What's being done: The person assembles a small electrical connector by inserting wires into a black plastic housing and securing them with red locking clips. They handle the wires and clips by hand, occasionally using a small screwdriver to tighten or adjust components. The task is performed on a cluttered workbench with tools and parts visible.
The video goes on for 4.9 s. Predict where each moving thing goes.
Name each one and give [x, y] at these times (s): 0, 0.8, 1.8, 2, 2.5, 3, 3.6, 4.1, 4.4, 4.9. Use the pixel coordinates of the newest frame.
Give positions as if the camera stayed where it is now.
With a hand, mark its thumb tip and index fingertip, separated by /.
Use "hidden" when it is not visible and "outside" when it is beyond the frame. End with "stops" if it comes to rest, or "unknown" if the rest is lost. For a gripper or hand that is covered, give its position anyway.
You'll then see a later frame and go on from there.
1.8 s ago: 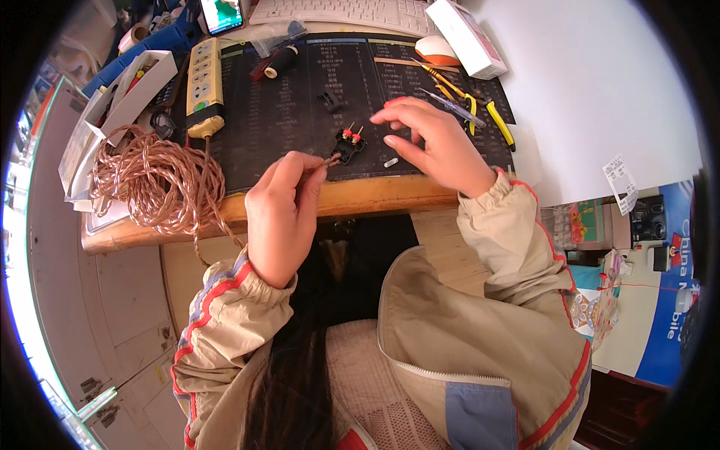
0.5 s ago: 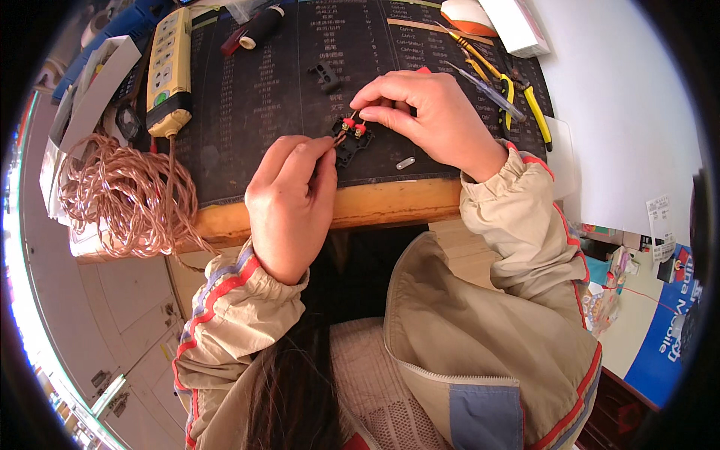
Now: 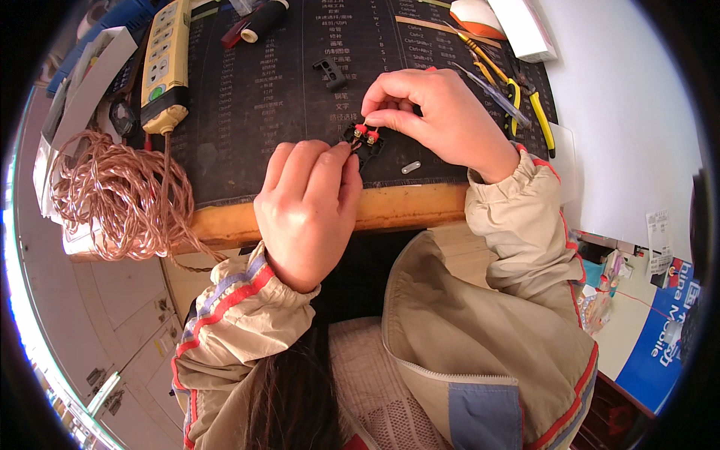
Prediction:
black plug housing with red-mounted prongs: [362, 142] [370, 152] [359, 160] [357, 159] [360, 165] [360, 165] [371, 154] [371, 165] stops
twisted copper-colored cable: [352, 147] [347, 161] [336, 146] [327, 154] [345, 212] [339, 232] [351, 156] [356, 178] [354, 169] [357, 169]
left hand: [343, 161]/[344, 149] [347, 166]/[342, 160] [318, 184]/[309, 164] [304, 182]/[305, 151] [329, 231]/[334, 215] [325, 242]/[318, 235] [335, 165]/[335, 160] [341, 188]/[334, 187] [342, 181]/[334, 183] [341, 178]/[333, 175]
right hand: [368, 119]/[372, 111] [384, 133]/[384, 124] [391, 141]/[392, 134] [392, 142]/[388, 133] [375, 223]/[370, 191] [355, 246]/[356, 232] [395, 141]/[393, 124] [391, 146]/[384, 132] [389, 153]/[387, 142] [389, 154]/[395, 144]

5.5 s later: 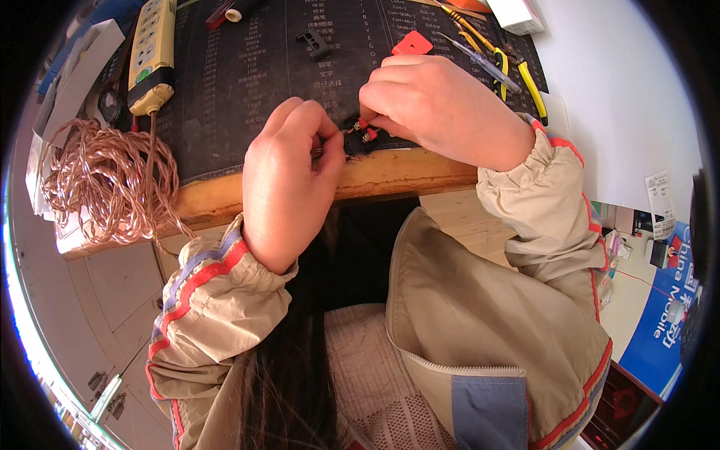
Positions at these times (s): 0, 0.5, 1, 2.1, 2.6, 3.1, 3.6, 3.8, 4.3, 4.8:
clear blue tester screwdriver: [486, 65] [486, 65] hidden [459, 87] [476, 81] [394, 102] [390, 83] [386, 86] [389, 66] [447, 68]
right hand: [379, 119]/[384, 110] [378, 122]/[382, 111] [406, 88]/[393, 73] [466, 87]/[474, 72] [437, 82]/[445, 70] [379, 115]/[387, 107] [373, 116]/[382, 106] [374, 124]/[386, 111] [373, 94]/[384, 89] [406, 73]/[411, 73]

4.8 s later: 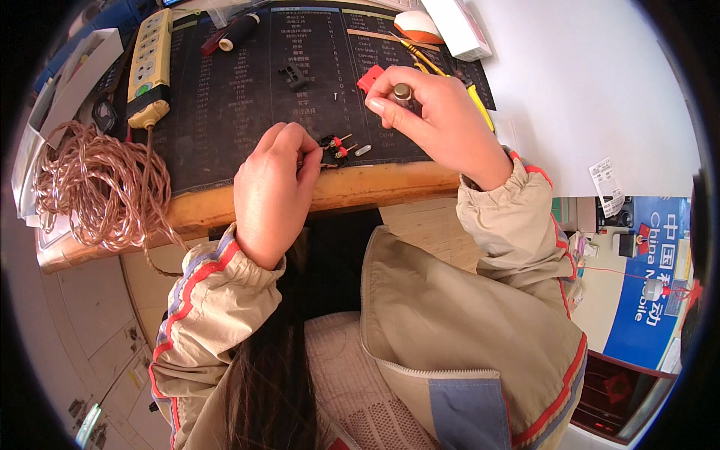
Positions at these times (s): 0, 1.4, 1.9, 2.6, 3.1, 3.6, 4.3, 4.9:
clear blue tester screwdriver: [403, 96] [374, 103] [383, 97] [374, 105] [371, 103] [370, 103] [380, 108] [445, 126]
right hand: [370, 101]/[373, 101] [346, 96]/[374, 92] [360, 90]/[381, 87] [357, 89]/[375, 89] [350, 87]/[371, 87] [352, 95]/[370, 90] [361, 102]/[379, 97] [419, 85]/[416, 99]

